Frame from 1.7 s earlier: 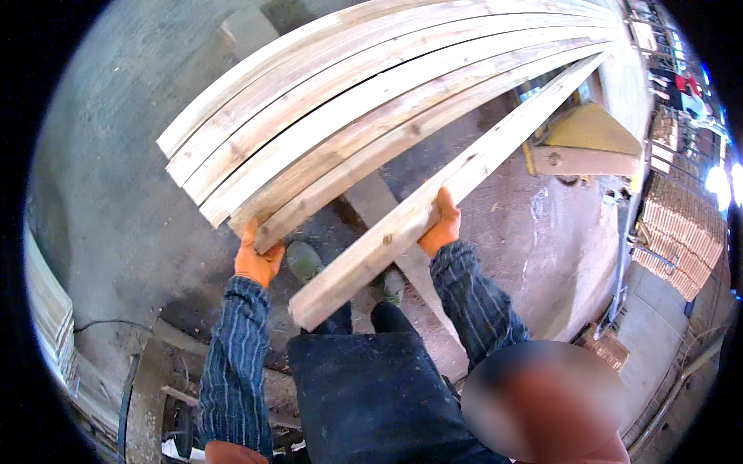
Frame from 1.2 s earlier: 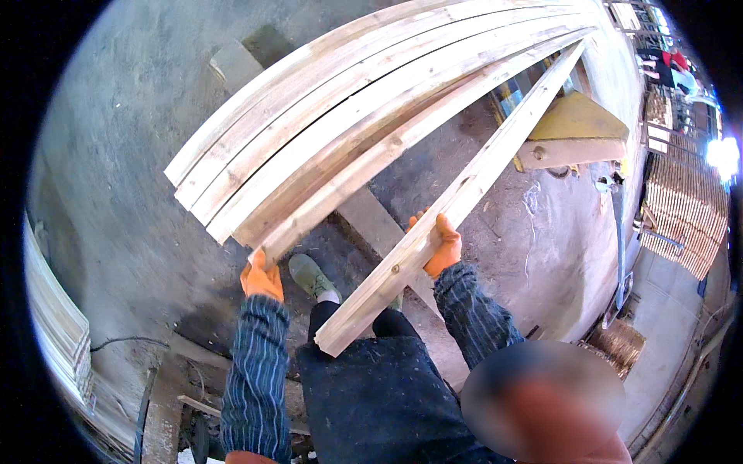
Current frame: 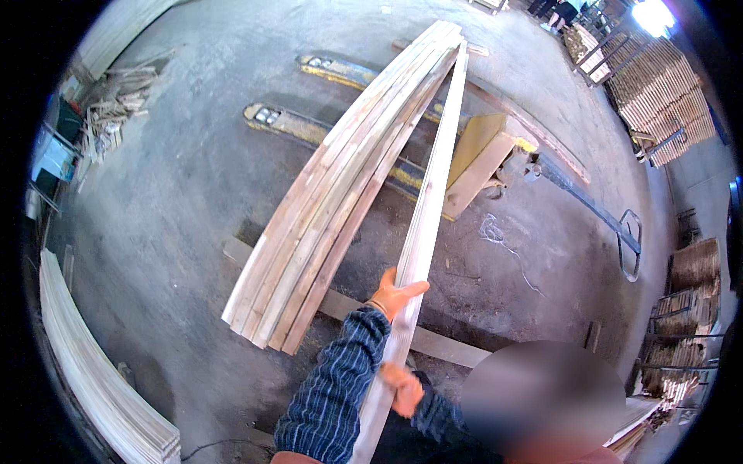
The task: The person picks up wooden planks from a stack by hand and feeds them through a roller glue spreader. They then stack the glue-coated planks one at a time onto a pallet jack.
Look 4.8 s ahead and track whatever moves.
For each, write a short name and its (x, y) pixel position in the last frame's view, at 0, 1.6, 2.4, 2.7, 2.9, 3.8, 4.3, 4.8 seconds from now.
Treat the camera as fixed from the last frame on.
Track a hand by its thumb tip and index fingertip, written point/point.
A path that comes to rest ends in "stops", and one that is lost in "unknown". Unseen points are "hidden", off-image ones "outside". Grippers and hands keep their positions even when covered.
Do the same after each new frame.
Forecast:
bundle of long pale wooden planks: (418, 246) outside outside (430, 462) (436, 450) outside outside outside
left hand: (424, 291)/(403, 276) outside outside outside outside outside outside outside
right hand: (383, 373)/(379, 359) (517, 372)/(458, 355) outside (441, 455)/outside outside outside (457, 446)/outside outside

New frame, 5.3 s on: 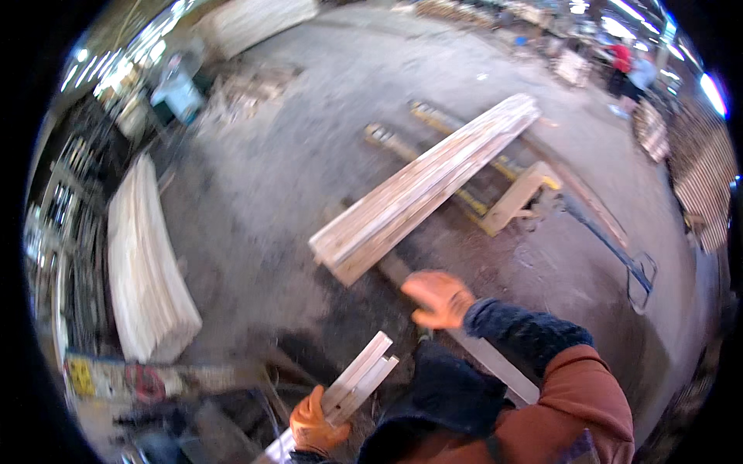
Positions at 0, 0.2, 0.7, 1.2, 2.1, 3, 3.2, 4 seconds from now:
bundle of long pale wooden planks: (339, 398) (296, 448) hidden hidden hidden hidden hidden hidden
bundle of long pale wooden planks: hidden hidden (393, 199) (393, 199) (375, 221) (376, 181) (385, 171) (404, 166)
left hand: (350, 423)/(324, 392) (338, 418)/(315, 401) (356, 359)/(348, 360) (350, 301)/(346, 291) (357, 293)/(352, 297) (352, 285)/(356, 292) (383, 244)/(385, 244) (330, 381)/(310, 346)
right hand: (420, 320)/(410, 287) (449, 290)/(456, 265) (417, 271)/(424, 263) (393, 262)/(395, 263) (407, 263)/(419, 271) (410, 236)/(406, 245) (398, 249)/(389, 256) (465, 214)/(444, 219)

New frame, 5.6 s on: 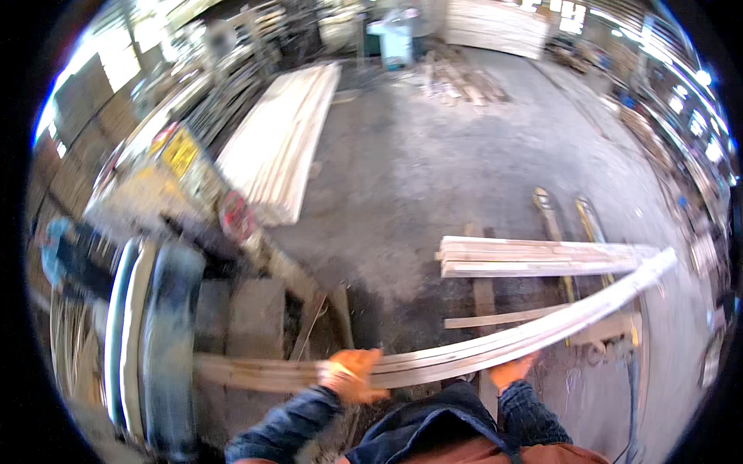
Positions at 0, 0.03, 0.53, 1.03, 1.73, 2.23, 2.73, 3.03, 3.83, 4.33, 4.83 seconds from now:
bundle of long pale wooden planks: (447, 361) (444, 359) (492, 356) (470, 354) (459, 349) (445, 359) (418, 355) (376, 360) hidden hidden hidden
bundle of long pale wooden planks: hidden hidden hidden hidden hidden hidden hidden hidden (539, 254) (515, 269) (513, 264)
left hand: (372, 392)/(365, 356) (396, 390)/(390, 351) (395, 382)/(398, 348) (408, 379)/(408, 342) (392, 379)/(397, 342) (371, 383)/(371, 348) (445, 374)/(450, 329) (436, 350)/(427, 328) (449, 328)/(439, 326) (459, 268)/(450, 269) (458, 269)/(449, 275)
right hand: (543, 348)/(520, 333) (536, 348)/(510, 334) (504, 374)/(513, 334) (438, 364)/(432, 331) (473, 360)/(467, 324) (516, 360)/(515, 322) (463, 363)/(463, 329) (517, 349)/(533, 324) (524, 311)/(529, 312) (500, 290)/(495, 290) (499, 279)/(491, 284)

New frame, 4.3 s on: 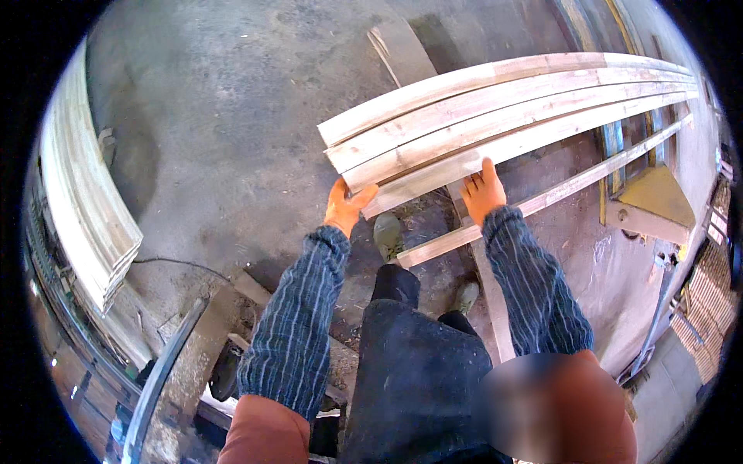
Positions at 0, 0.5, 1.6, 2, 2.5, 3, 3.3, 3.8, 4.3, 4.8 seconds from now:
bundle of long pale wooden planks: (511, 143) (509, 145) (647, 415) outside outside outside outside outside outside outside
left hand: (373, 189)/(357, 178) (371, 201)/(362, 198) outside/(350, 441) outside outside outside outside outside outside outside
right hand: (481, 169)/(469, 160) (474, 157)/(456, 159) (652, 294)/(621, 260) (626, 338)/(611, 304) unknown

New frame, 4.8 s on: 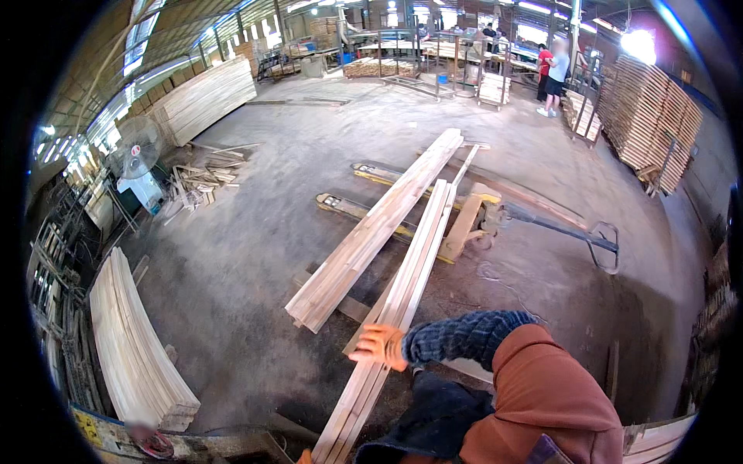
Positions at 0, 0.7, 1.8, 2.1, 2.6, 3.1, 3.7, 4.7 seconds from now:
single long wooden plank: (405, 272) (405, 272) (405, 272) (405, 272) (405, 272) (405, 272) (420, 277) (417, 290)
bundle of long pale wooden planks: (374, 365) (378, 376) outside outside hidden hidden hidden hidden
bundle of long pale wooden planks: hidden hidden hidden hidden (355, 265) (351, 285) (371, 283) (367, 258)
left hand: outside/(307, 453) (336, 454)/(317, 439) (338, 412)/(317, 403) (346, 380)/(329, 378) (337, 385)/(333, 388) (324, 351)/(318, 349) (357, 333)/(353, 336) (357, 310)/(356, 314)
right hand: (393, 363)/(350, 352) (420, 330)/(382, 314) (419, 326)/(421, 306) (416, 310)/(419, 296) (370, 312)/(380, 311) (340, 309)/(342, 311) (383, 317)/(386, 324) (371, 293)/(366, 302)

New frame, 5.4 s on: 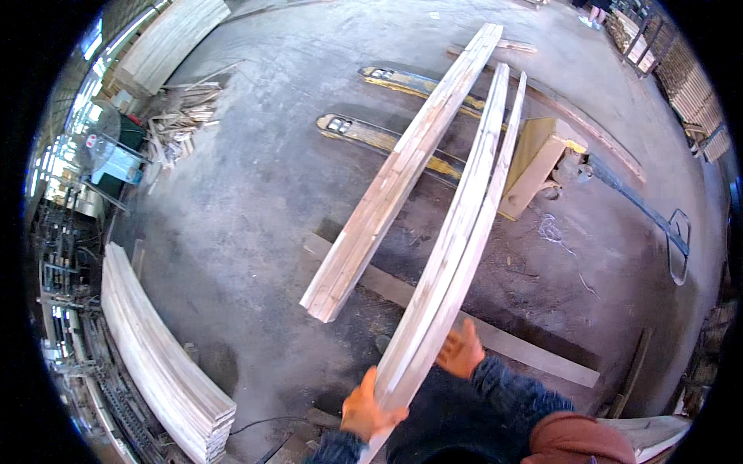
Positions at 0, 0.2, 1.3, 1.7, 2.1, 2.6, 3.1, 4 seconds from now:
bundle of long pale wooden planks: (450, 255) (449, 311) outside outside outside outside stops
left hand: (404, 412)/(373, 372) outside/(342, 455) outside outside outside outside outside outside
right hand: (465, 320)/(437, 324) (493, 267)/(450, 278) (493, 404)/(436, 399) (464, 394)/(426, 403) (444, 457)/(440, 442) (442, 460)/outside outside outside

